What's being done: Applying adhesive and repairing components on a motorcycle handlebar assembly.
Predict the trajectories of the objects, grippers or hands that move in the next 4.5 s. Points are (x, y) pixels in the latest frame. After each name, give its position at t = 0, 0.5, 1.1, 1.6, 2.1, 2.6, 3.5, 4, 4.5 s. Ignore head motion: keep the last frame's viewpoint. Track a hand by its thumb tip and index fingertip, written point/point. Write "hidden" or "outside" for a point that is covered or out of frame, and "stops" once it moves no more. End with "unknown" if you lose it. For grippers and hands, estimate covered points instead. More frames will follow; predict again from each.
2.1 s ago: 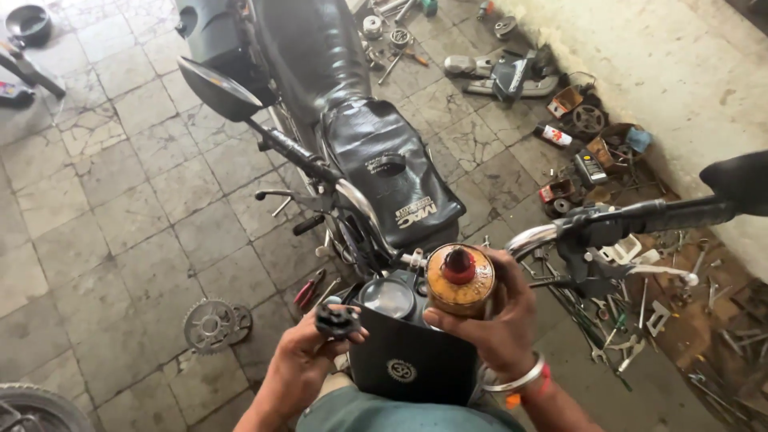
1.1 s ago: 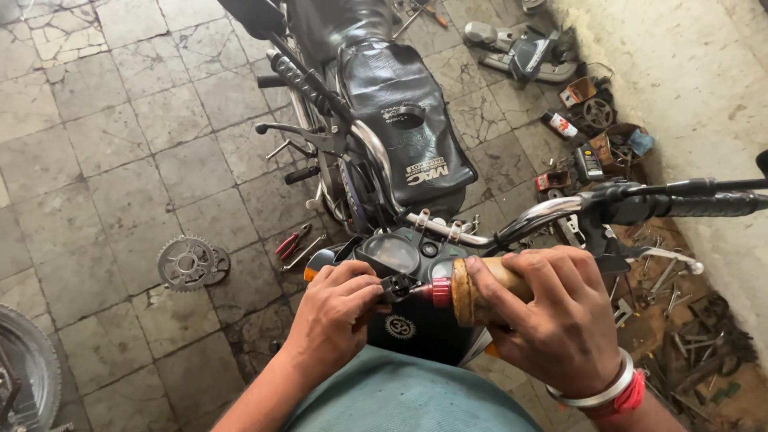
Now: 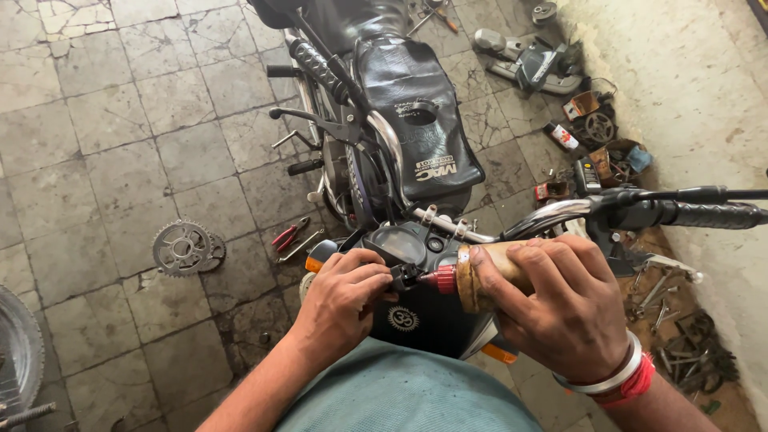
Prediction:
amber squeeze bottle with red nozzle: (492, 276) (489, 279) (491, 283) (492, 150) (445, 124) stops
small black switch unit: (403, 277) (404, 278) (398, 277) (392, 278) (390, 273) (388, 291) (397, 303) stops
left hand: (380, 303)/(389, 280) (383, 299)/(389, 279) (383, 298)/(385, 285) (374, 295)/(391, 281) (384, 290)/(388, 280) (407, 312)/(391, 291) (407, 312)/(389, 308) stops
right hand: (495, 290)/(476, 259) (494, 295)/(475, 263) (497, 297)/(487, 250) (467, 170)/(506, 127) (430, 145)/(470, 110) (421, 287)/(430, 296) (426, 310)/(436, 329) (428, 307)/(441, 324) (420, 303)/(431, 321)

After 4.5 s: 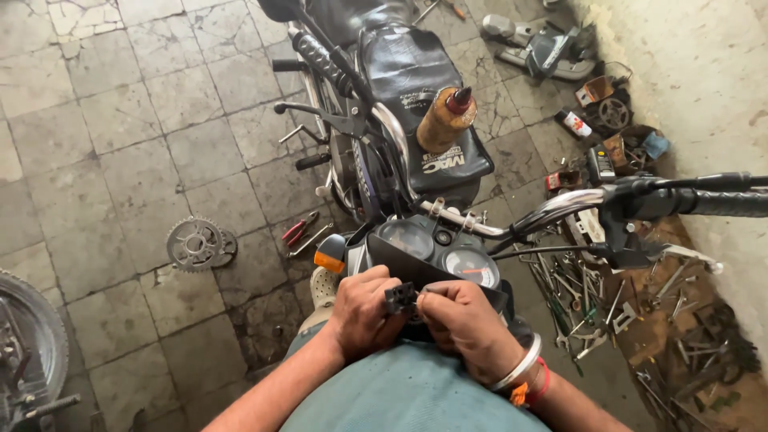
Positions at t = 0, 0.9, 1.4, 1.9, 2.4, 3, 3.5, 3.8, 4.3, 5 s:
small black switch unit: (400, 298) (389, 302) (392, 314) (381, 309) (390, 315) stops
thin metal pick tool: (416, 301) hidden hidden (402, 315) (413, 321) (412, 313) (418, 314) (416, 311) (417, 314) (418, 317)
right hand: (422, 300)/(434, 319) (404, 314)/(416, 318) (418, 322)/(424, 324) (409, 319)/(417, 340) (421, 323)/(437, 341) (420, 314)/(433, 332) (427, 313)/(445, 334) (423, 310)/(435, 330) (420, 310)/(434, 329) (425, 312)/(440, 334)

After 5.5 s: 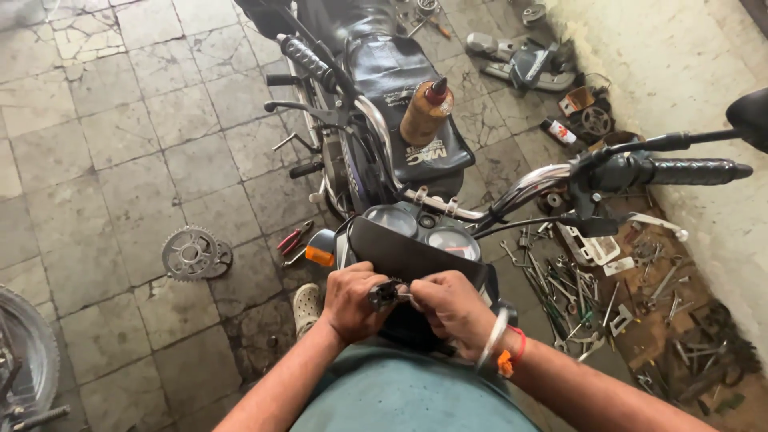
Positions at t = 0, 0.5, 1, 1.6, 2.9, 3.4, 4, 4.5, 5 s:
amber squeeze bottle with red nozzle: (426, 113) (426, 113) (426, 113) (440, 107) (438, 280) (435, 282) (468, 123) (424, 114) (424, 115)
right hand: (410, 291)/(424, 310) (411, 294)/(420, 314) (436, 146)/(448, 145) (413, 132)/(449, 93) (452, 286)/(423, 273) (453, 282)/(425, 268) (441, 137)/(479, 100) (416, 144)/(446, 114) (400, 295)/(412, 299)

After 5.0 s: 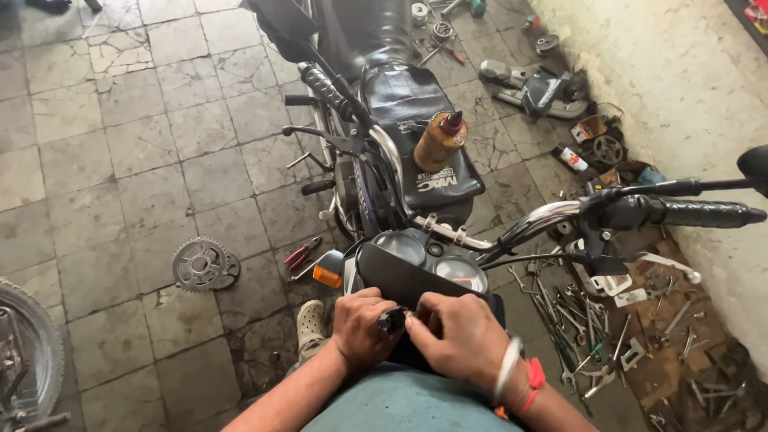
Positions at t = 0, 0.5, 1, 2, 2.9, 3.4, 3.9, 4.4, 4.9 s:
right hand: (411, 318)/(422, 322) (408, 331)/(420, 333) (419, 319)/(427, 340) (411, 322)/(419, 332) (408, 328)/(415, 334) (409, 325)/(416, 334) (408, 325)/(415, 342) stops

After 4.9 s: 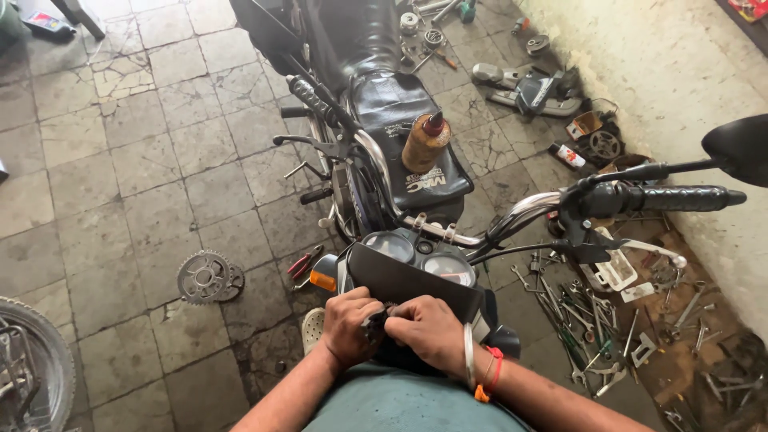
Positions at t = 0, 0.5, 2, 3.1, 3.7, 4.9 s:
small black switch unit: (374, 324) (375, 325) (375, 327) (377, 329) (374, 332) (329, 299)
left hand: (388, 321)/(376, 320) (386, 323)/(374, 322) (387, 323)/(375, 323) (384, 328)/(377, 323) (382, 331)/(375, 325) (359, 287)/(342, 303)
right hand: (394, 326)/(406, 341) (390, 328)/(396, 335) (404, 336)/(419, 352) (406, 333)/(418, 345) (393, 334)/(406, 340) (386, 294)/(399, 296)

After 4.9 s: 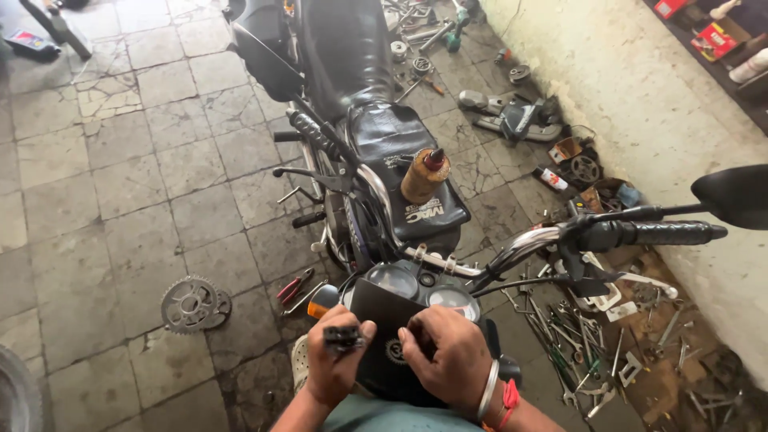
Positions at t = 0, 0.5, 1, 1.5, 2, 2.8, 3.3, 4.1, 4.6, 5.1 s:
small black switch unit: (343, 338) (315, 261) (330, 268) (348, 276) (448, 315) (405, 372) (386, 332) (407, 291) (404, 293) (412, 291)
chrome motorcycle handlebar assembly: (436, 260) (436, 260) (436, 260) (440, 250) (449, 241) (488, 249) (507, 256) (498, 262) (509, 272) (528, 286)
left hand: (373, 325)/(357, 341) (334, 306)/(327, 243) (295, 126)/(289, 88) (299, 148)/(295, 115) (289, 215)/(262, 193) (338, 239)/(306, 252) (388, 249)/(403, 207) (374, 271)/(424, 242) (370, 258)/(415, 250) (376, 259)/(419, 255)
right hand: (403, 333)/(416, 335) (329, 295)/(329, 267) (331, 285)/(330, 267) (345, 291)/(345, 272) (457, 322)/(456, 313) (403, 389)/(415, 365) (383, 343)/(399, 339) (399, 290)/(402, 285) (398, 294)/(398, 289) (404, 294)/(401, 286)

